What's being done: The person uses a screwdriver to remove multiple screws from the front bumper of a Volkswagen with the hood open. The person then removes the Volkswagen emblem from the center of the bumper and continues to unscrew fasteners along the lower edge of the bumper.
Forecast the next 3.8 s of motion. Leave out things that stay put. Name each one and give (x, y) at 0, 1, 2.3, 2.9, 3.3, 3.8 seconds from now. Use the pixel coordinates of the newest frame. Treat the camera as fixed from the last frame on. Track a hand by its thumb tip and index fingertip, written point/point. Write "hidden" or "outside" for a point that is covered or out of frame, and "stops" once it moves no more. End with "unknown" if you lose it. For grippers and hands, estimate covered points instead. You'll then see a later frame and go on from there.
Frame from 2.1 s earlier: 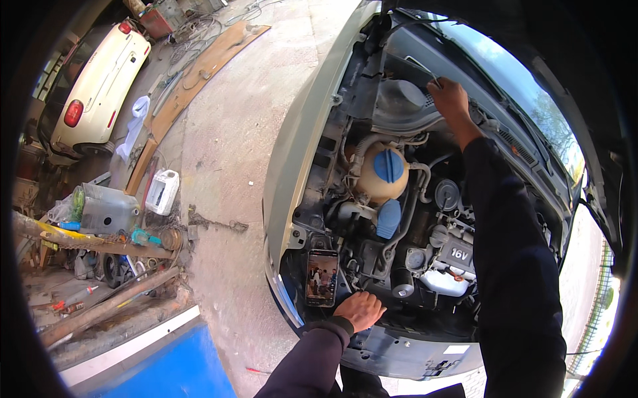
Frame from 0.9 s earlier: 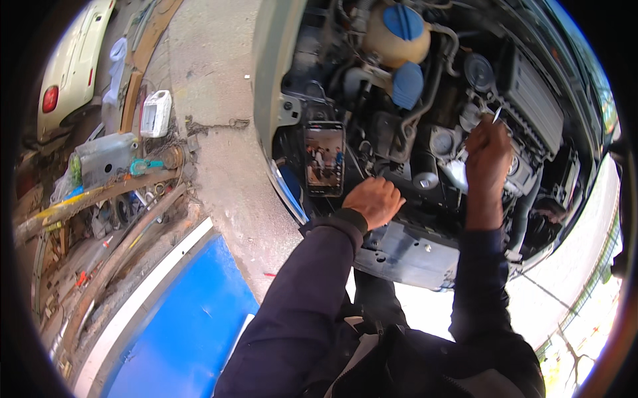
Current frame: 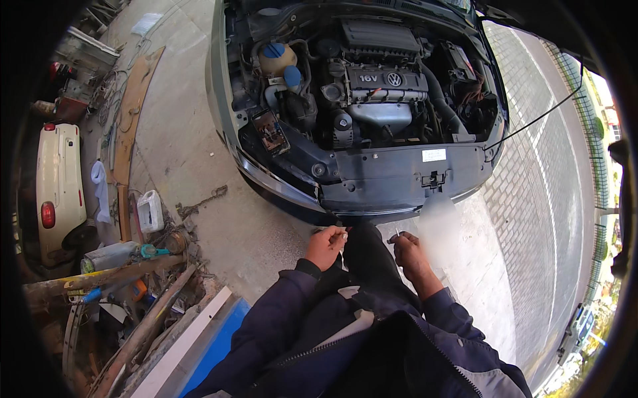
L-shaped metal Torx key (screwdriver): (396, 236) (349, 224) (340, 211) (345, 203) (345, 193) (346, 193)
left hand: (344, 237)/(344, 235) (344, 229)/(343, 225) (332, 207)/(336, 206) (339, 196)/(342, 197) (342, 192)/(344, 190) (341, 192)/(345, 190)
right hand: (394, 238)/(393, 243) (352, 224)/(352, 230) (348, 214)/(350, 219) (349, 204)/(343, 207) (348, 191)/(344, 197) (348, 192)/(343, 199)

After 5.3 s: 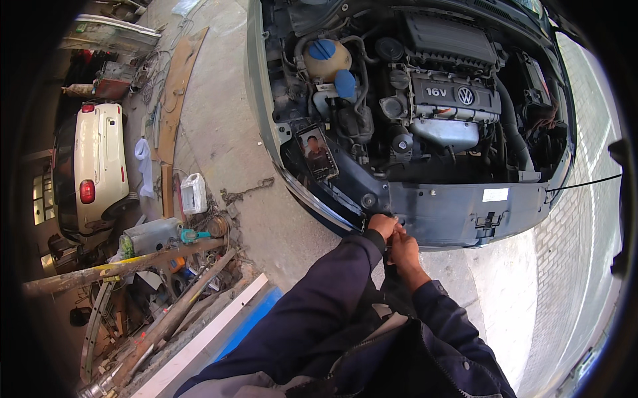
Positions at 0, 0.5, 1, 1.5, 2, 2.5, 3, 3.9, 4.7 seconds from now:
right hand: (395, 230)/(389, 241) (400, 235)/(396, 245) (393, 253)/(400, 253) (397, 241)/(389, 251) (402, 232)/(391, 242) (407, 233)/(396, 241) (409, 245)/(411, 246) (407, 234)/(398, 244) (405, 241)/(409, 239)

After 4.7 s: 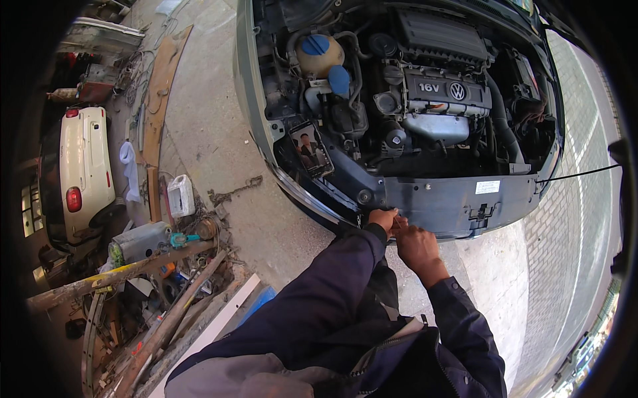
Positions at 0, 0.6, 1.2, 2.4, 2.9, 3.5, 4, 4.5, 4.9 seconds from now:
right hand: (402, 236)/(405, 233) (405, 235)/(414, 238) (397, 234)/(396, 239) (400, 229)/(391, 236) (395, 239)/(400, 250) (392, 236)/(390, 241) (394, 234)/(404, 238) (400, 236)/(402, 236) (402, 226)/(396, 239)

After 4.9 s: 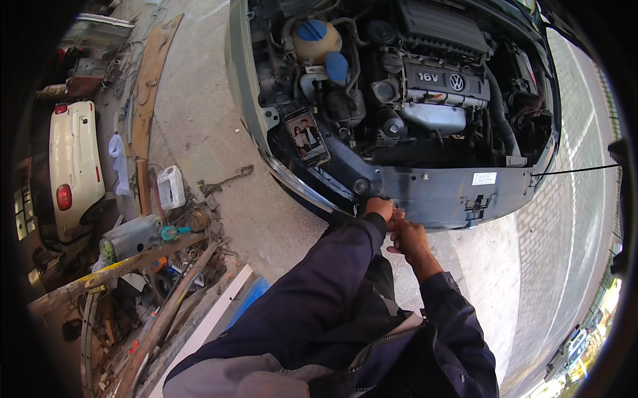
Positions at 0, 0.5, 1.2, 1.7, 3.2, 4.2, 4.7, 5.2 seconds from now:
L-shaped metal Torx key (screwdriver): (395, 219) (395, 217) (394, 220) (393, 220) (397, 219) (391, 220) (384, 227) (378, 220)
left hand: (392, 200)/(395, 206) (392, 200)/(395, 206) (390, 202)/(396, 208) (391, 202)/(396, 207) (390, 200)/(395, 204) (391, 205)/(396, 206) (390, 216)/(392, 220) (370, 222)/(374, 229)
right hand: (398, 216)/(393, 229) (403, 225)/(404, 223) (396, 216)/(388, 227) (396, 216)/(390, 229) (398, 220)/(410, 226) (398, 214)/(389, 227) (389, 234)/(389, 230) (390, 208)/(385, 215)

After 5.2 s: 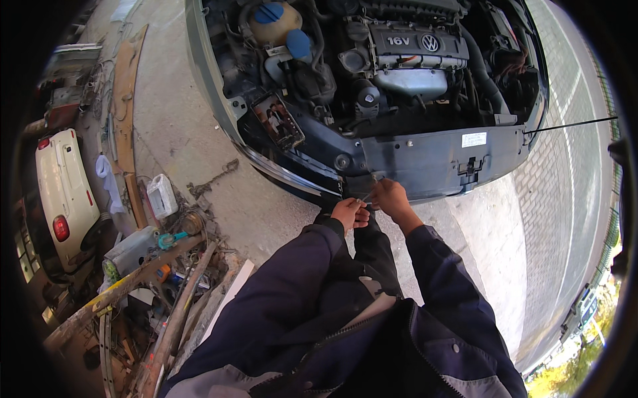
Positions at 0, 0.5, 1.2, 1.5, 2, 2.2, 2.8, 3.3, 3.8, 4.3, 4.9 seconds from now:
L-shaped metal Torx key (screwdriver): (367, 196) (368, 197) (361, 189) (358, 184) (382, 181) (407, 191) (370, 195) (356, 172) (371, 173) (371, 181) (361, 178)
left hand: (360, 199)/(365, 206) (362, 201)/(368, 207) (350, 192)/(354, 196) (346, 181)/(349, 185) (380, 152)/(374, 156) (399, 170)/(396, 165) (366, 212)/(366, 204) (340, 168)/(340, 165) (379, 153)/(377, 148) (380, 213)/(383, 203) (338, 189)/(347, 185)
right hand: (377, 182)/(374, 190) (376, 180)/(377, 190) (373, 178)/(370, 184) (372, 176)/(369, 179) (387, 180)/(375, 189) (415, 183)/(403, 190) (372, 188)/(379, 194) (368, 174)/(361, 183) (396, 190)/(387, 196) (410, 195)/(403, 202) (369, 182)/(363, 189)

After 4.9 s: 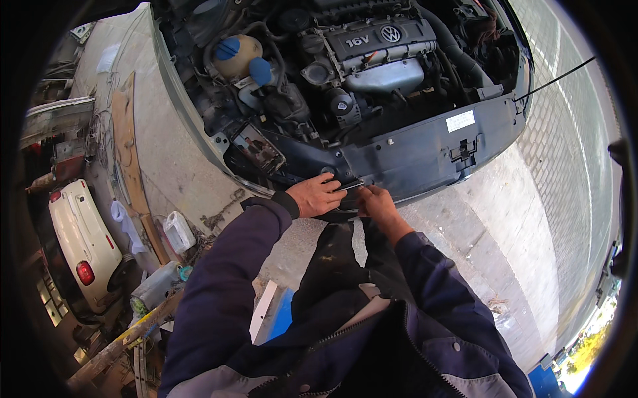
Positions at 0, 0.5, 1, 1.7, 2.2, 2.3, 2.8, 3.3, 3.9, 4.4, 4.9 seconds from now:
L-shaped metal Torx key (screwdriver): (351, 186) (357, 169) (369, 178) (362, 179) (398, 178) (420, 179) (449, 155) (444, 156) (446, 154) (440, 142) (438, 141)
left hand: (330, 201)/(338, 195) (350, 151)/(350, 150) (388, 187)/(395, 169) (376, 222)/(385, 207) (303, 260)/(300, 252) (297, 265)/(292, 258) (316, 272)/(311, 262) (327, 279)/(322, 270) (333, 275)/(327, 266) (327, 275)/(321, 268) (318, 268)/(311, 261)
right hand: (361, 188)/(357, 195) (396, 207)/(390, 213) (402, 211)/(396, 217) (363, 186)/(369, 186) (399, 180)/(402, 181) (420, 179)/(424, 182) (448, 161)/(452, 164) (445, 160)/(449, 164) (446, 159)/(450, 164) (445, 152)/(437, 147) (442, 154)/(437, 144)

